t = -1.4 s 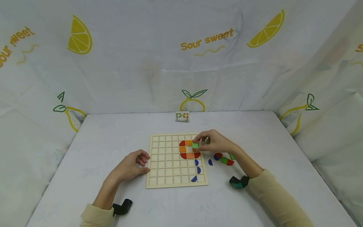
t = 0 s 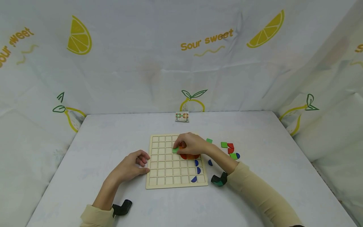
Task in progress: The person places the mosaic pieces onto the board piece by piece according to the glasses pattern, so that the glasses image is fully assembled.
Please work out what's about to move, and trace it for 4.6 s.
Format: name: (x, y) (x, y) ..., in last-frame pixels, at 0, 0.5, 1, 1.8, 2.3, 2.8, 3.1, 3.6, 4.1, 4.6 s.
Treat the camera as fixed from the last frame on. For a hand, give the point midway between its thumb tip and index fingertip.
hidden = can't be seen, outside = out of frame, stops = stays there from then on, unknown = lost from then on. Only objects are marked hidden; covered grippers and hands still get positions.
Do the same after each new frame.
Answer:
green square tile: (209, 141) hidden hidden (209, 141) (208, 141) (203, 140) (196, 140) (182, 144) (171, 149) (169, 150)
right hand: (179, 152) (184, 149) (202, 142) (212, 143) (212, 143) (207, 141) (200, 141) (186, 145) (175, 150) (172, 153)

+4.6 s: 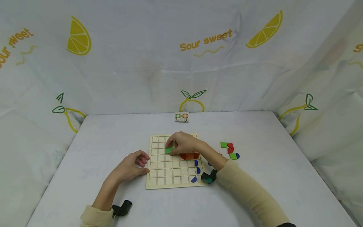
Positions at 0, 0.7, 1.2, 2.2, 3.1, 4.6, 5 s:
red quarter-circle tile: (230, 145) (230, 145) (230, 145) (230, 145) (229, 144) (224, 138) (212, 137)
right hand: (172, 153) (177, 151) (192, 146) (232, 144) (235, 144) (229, 141) (217, 139)

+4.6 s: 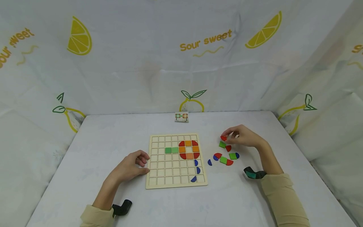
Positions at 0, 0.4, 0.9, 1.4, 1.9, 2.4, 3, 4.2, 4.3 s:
red quarter-circle tile: (223, 138) (212, 137) (197, 136) (181, 141) (174, 143) (174, 145) (172, 144) (168, 144) (168, 144)
right hand: (228, 140) (217, 139) (201, 138) (185, 143) (179, 145) (178, 146) (176, 144) (171, 144) (171, 145)

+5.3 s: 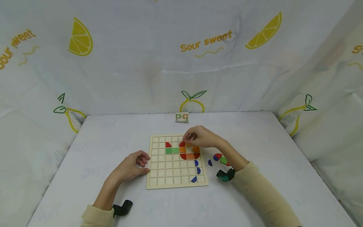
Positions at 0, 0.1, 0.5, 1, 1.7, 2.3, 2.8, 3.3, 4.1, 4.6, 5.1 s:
lime green square tile: (223, 145) (223, 145) (223, 145) (223, 145) (222, 145) (221, 144) (212, 141) (195, 139) (173, 142) (165, 144) (162, 145)
right hand: (189, 143) (193, 142) (208, 144) (223, 147) (226, 148) (224, 146) (215, 144) (199, 141) (177, 145) (167, 147) (164, 147)

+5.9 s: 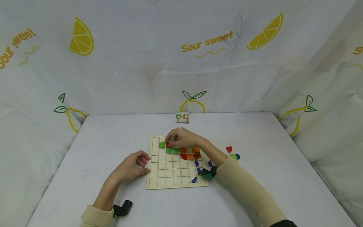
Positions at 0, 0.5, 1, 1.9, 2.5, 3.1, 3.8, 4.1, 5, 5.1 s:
red quarter-circle tile: (229, 149) (229, 149) (229, 149) (229, 149) (229, 149) (228, 147) (210, 142) (201, 140) (174, 140) (170, 140)
right hand: (171, 144) (184, 144) (206, 143) (232, 151) (232, 151) (231, 150) (213, 144) (204, 142) (177, 142) (173, 142)

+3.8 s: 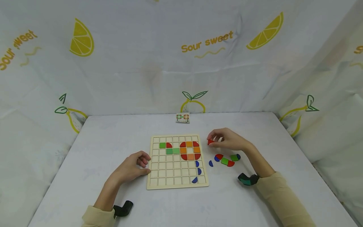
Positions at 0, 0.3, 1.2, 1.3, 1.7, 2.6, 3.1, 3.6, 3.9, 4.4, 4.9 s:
red quarter-circle tile: (210, 142) (202, 140) (174, 140) (170, 140) (161, 142) (154, 145) stops
right hand: (213, 144) (204, 142) (177, 142) (173, 142) (167, 141) (156, 144) (158, 146) (162, 144) (171, 142) (192, 145) (215, 155)

